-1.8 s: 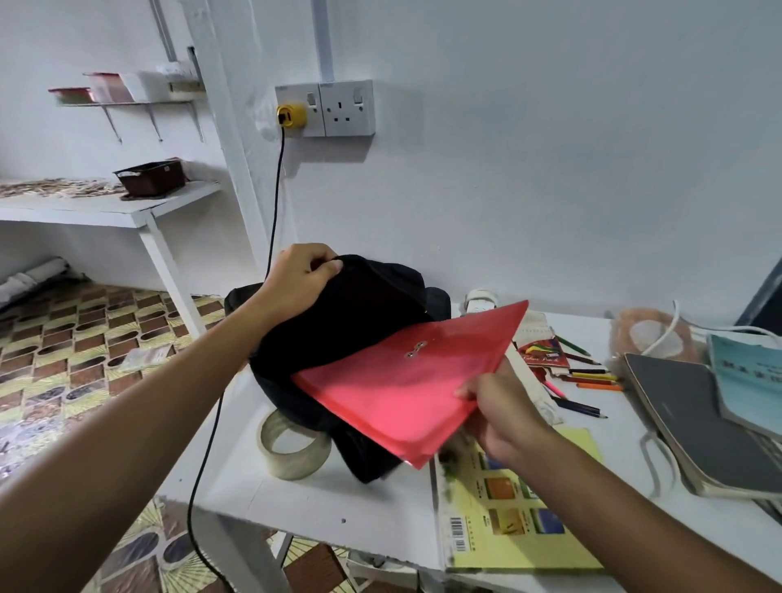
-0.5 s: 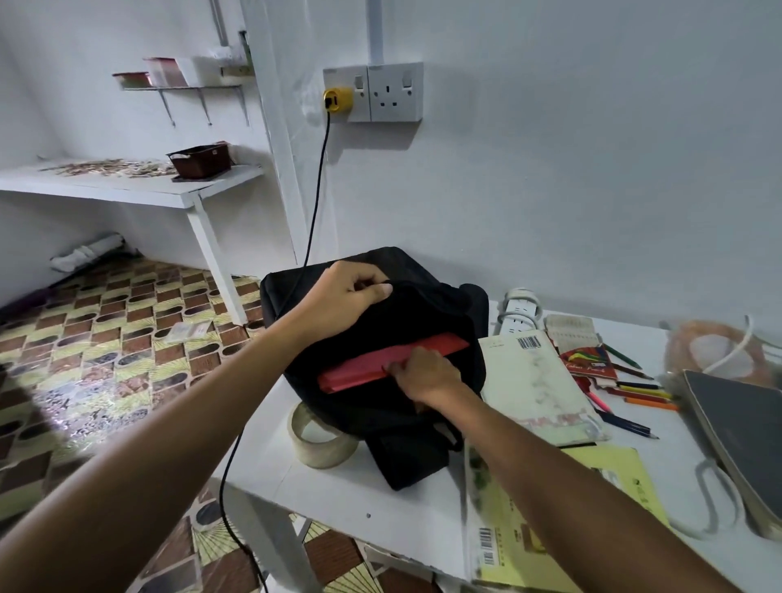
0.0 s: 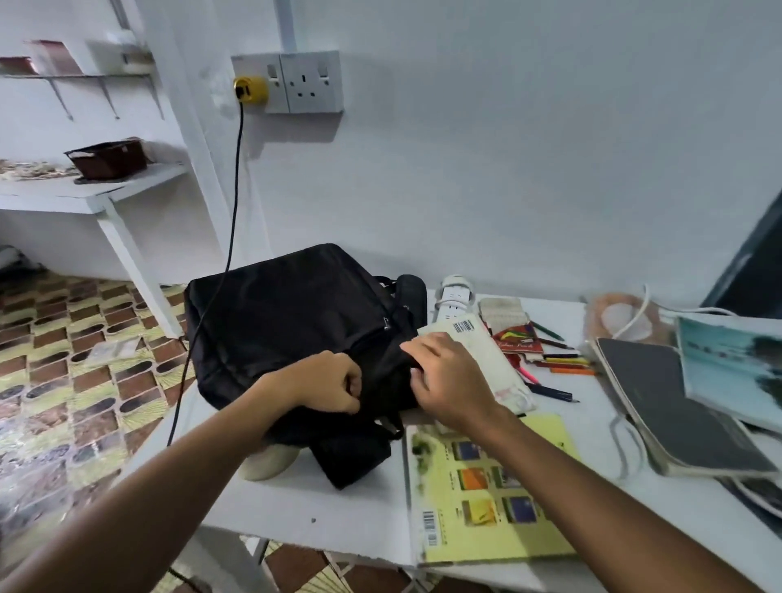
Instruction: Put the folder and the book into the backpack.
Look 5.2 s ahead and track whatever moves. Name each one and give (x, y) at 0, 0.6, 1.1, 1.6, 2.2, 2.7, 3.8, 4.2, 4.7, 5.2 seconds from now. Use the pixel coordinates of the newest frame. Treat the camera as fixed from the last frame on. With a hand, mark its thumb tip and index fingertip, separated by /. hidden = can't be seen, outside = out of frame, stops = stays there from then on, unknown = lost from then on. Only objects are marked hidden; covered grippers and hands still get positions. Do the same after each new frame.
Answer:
black backpack: (305, 342) (310, 338) (315, 338) (329, 344) (334, 341) (330, 328) (343, 309) (339, 305) (347, 329) (359, 344)
yellow book: (489, 492) (489, 492) (499, 489) (503, 497) (520, 460) (493, 391) (326, 308) (335, 314) (350, 319) (350, 319)
left hand: (358, 407)/(357, 398) (380, 422)/(368, 406) (374, 417)/(365, 404) (370, 417)/(366, 399) (360, 416)/(369, 395) (351, 407)/(345, 403) (300, 161)/(306, 160) (292, 170)/(299, 169) (298, 182)/(305, 181) (318, 201)/(324, 202)
right hand: (414, 366)/(405, 347) (455, 391)/(453, 385) (533, 438)/(542, 427) (553, 458)/(553, 442) (599, 433)/(545, 431) (580, 389)/(518, 378) (356, 291)/(353, 286) (363, 291)/(368, 283) (465, 283)/(468, 292) (480, 341)/(484, 338)

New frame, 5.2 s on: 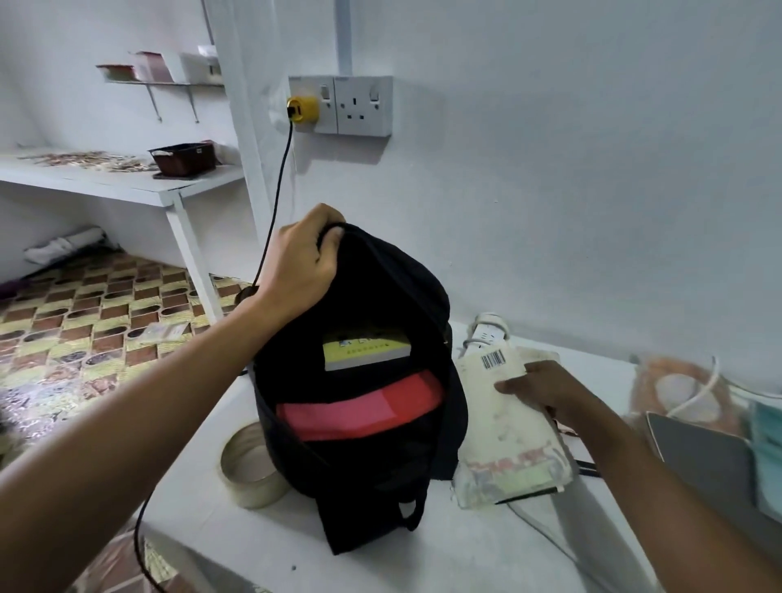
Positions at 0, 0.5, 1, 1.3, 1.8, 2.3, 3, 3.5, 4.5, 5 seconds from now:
black backpack: (360, 385) (348, 387) (332, 348) (304, 327) (300, 324) (296, 315) (324, 330) (411, 376) (648, 433) (648, 433)
worn white book: (507, 428) (506, 378) (359, 360) (358, 339) (345, 346) (365, 332) (363, 335) hidden hidden hidden
dark gray notebook: (715, 477) (715, 477) (715, 477) (715, 477) (715, 477) (715, 477) (715, 477) (715, 477) (683, 494) (626, 384)
left hand: (336, 229)/(342, 230) (321, 211)/(329, 214) (331, 189)/(341, 189) (325, 188)/(334, 189) (328, 190)/(337, 192) (328, 190)/(338, 192) (332, 216)/(341, 218) (407, 324)/(414, 331) (688, 452)/(684, 453) (605, 352)/(612, 346)
right hand: (499, 392)/(504, 389) (502, 337)/(485, 335) (372, 332)/(375, 336) (317, 376)/(324, 352) (361, 401)/(317, 361) (333, 372)/(312, 361) (338, 372)/(319, 347) (473, 406)/(456, 407) outside/(780, 506) outside/(774, 420)

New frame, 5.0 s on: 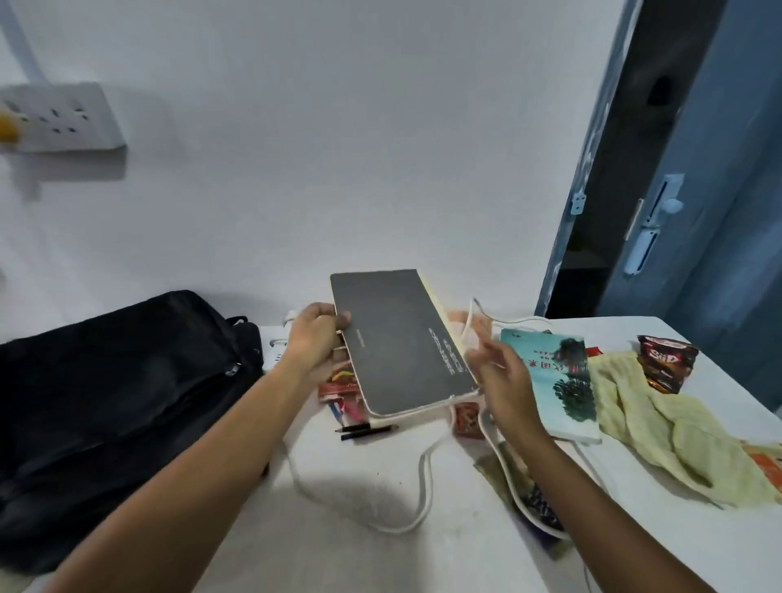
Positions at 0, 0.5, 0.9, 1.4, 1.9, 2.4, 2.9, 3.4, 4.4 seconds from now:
black backpack: (122, 410) (11, 453) (48, 461) outside (26, 411) (12, 423) (25, 432) (21, 429) (149, 403)
dark gray notebook: (401, 342) (221, 333) (134, 381) (133, 408) (82, 421) (107, 374) hidden hidden hidden
teal book: (552, 381) (552, 381) (552, 381) (552, 381) (552, 381) (552, 381) (552, 381) (552, 381) (530, 359)
left hand: (345, 322)/(343, 316) (180, 400)/(174, 397) (123, 466)/(124, 446) (63, 351)/(71, 350) (27, 292)/(24, 299) (30, 283)/(31, 286) (38, 307)/(38, 314) (178, 426)/(224, 355) (408, 398)/(417, 371)
right hand: (470, 349)/(472, 341) (297, 368)/(290, 342) (243, 386)/(225, 363) (254, 392)/(228, 379) (211, 398)/(198, 390) (162, 365)/(164, 349) (160, 370)/(147, 385) (208, 390)/(192, 376) (551, 362)/(565, 347)

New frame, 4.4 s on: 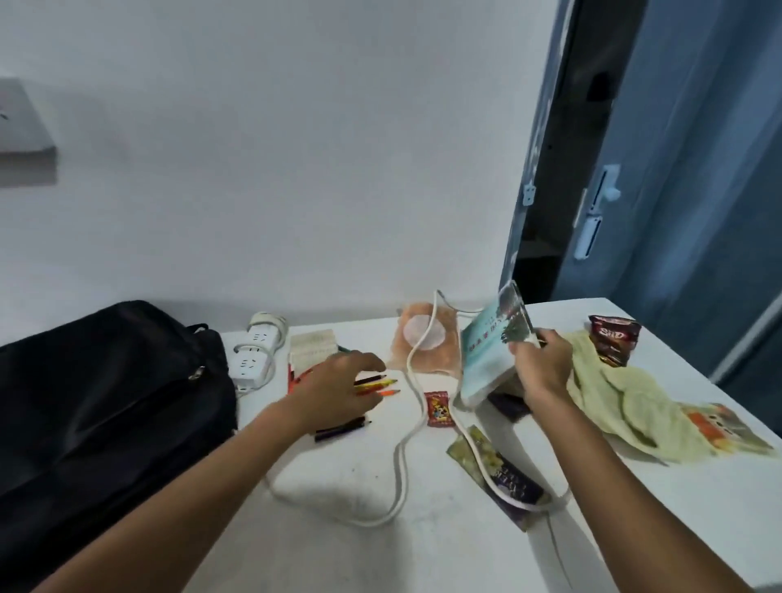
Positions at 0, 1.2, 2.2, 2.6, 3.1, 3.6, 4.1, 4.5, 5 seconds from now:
black backpack: (104, 422) (12, 466) (19, 470) (12, 465) (27, 447) (7, 449) (3, 432) outside outside
teal book: (495, 345) (143, 388) (160, 396) (148, 429) (90, 405) (62, 412) (76, 403) (78, 399) (104, 377)
left hand: (380, 392)/(387, 365) (123, 512)/(130, 490) (83, 479)/(99, 446) outside outside outside outside outside outside
right hand: (513, 346)/(525, 331) (238, 340)/(213, 344) (237, 346)/(219, 352) (185, 376)/(202, 371) (172, 379)/(156, 368) (106, 405)/(142, 366) (74, 430)/(46, 417) (60, 428)/(75, 416) (43, 423)/(58, 419)

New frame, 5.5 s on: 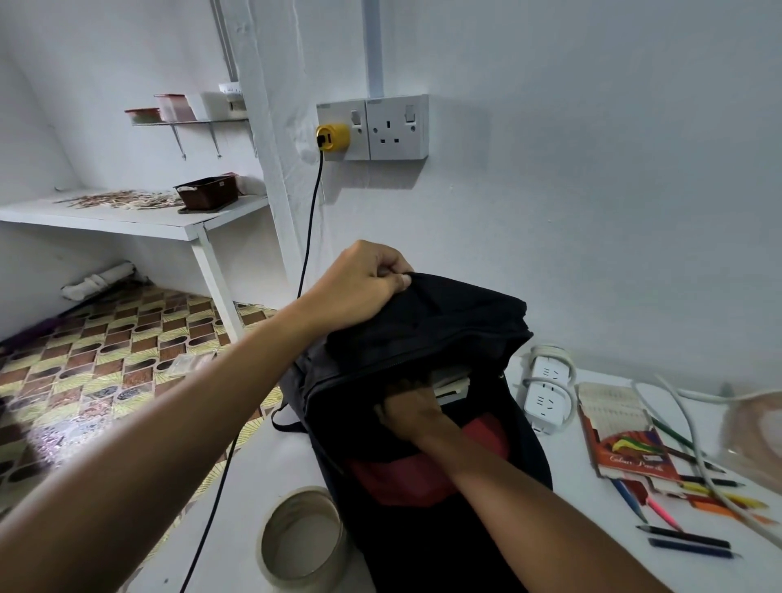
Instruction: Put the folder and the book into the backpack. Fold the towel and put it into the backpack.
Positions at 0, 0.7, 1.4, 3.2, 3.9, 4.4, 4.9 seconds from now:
black backpack: (415, 428) (438, 454) (429, 464) (430, 441) (500, 496) (674, 398) (674, 398)
teal book: (440, 377) (434, 399) (434, 399) hidden hidden hidden hidden
roll of tape: (302, 538) (286, 554) (349, 508) hidden hidden hidden hidden
left hand: (405, 277)/(412, 289) (400, 296)/(408, 305) (386, 309)/(394, 316) (404, 322)/(406, 326) (466, 496)/(465, 447) (646, 488)/(653, 465) outside
right hand: (380, 400)/(390, 389) (306, 583)/(306, 555) (398, 518)/(365, 500) (366, 441)/(356, 425) (689, 554)/(661, 544) (752, 526)/(707, 504) outside

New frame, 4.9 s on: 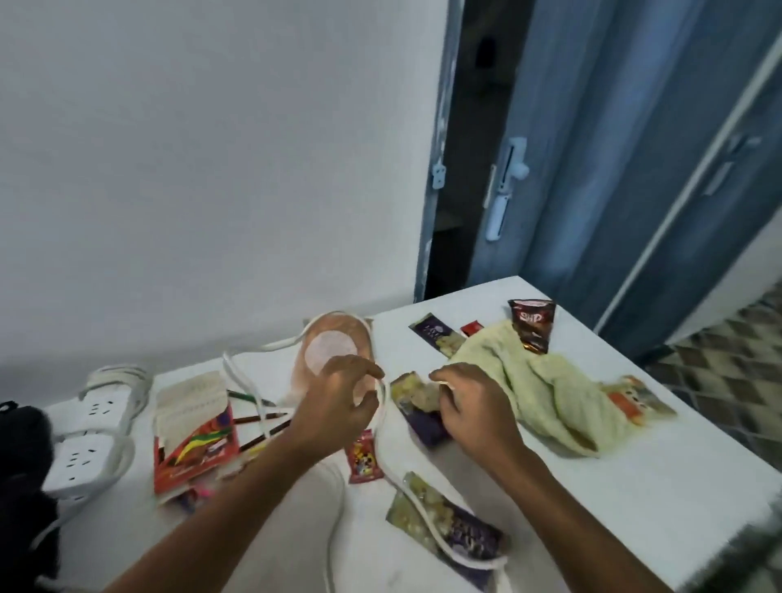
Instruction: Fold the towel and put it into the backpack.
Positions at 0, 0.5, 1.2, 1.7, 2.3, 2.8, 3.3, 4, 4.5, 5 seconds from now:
yellow striped towel: (544, 391) (596, 399) (649, 298) (491, 275) (355, 307) (417, 274) (422, 282) (422, 229) (440, 203) (477, 148)
left hand: (371, 387)/(382, 373) (552, 379)/(561, 363) (610, 117)/(601, 124) (392, 46)/(434, 69) (183, 125)/(273, 183) (254, 244)/(221, 212) (248, 213)/(242, 198) (191, 133)/(195, 139) unknown
right hand: (446, 392)/(432, 378) (604, 382)/(591, 379) (591, 40)/(596, 41) (505, 248)/(435, 294) (408, 239)/(391, 248) (468, 201)/(441, 168) (480, 178)/(486, 162) (513, 139)/(516, 128) unknown

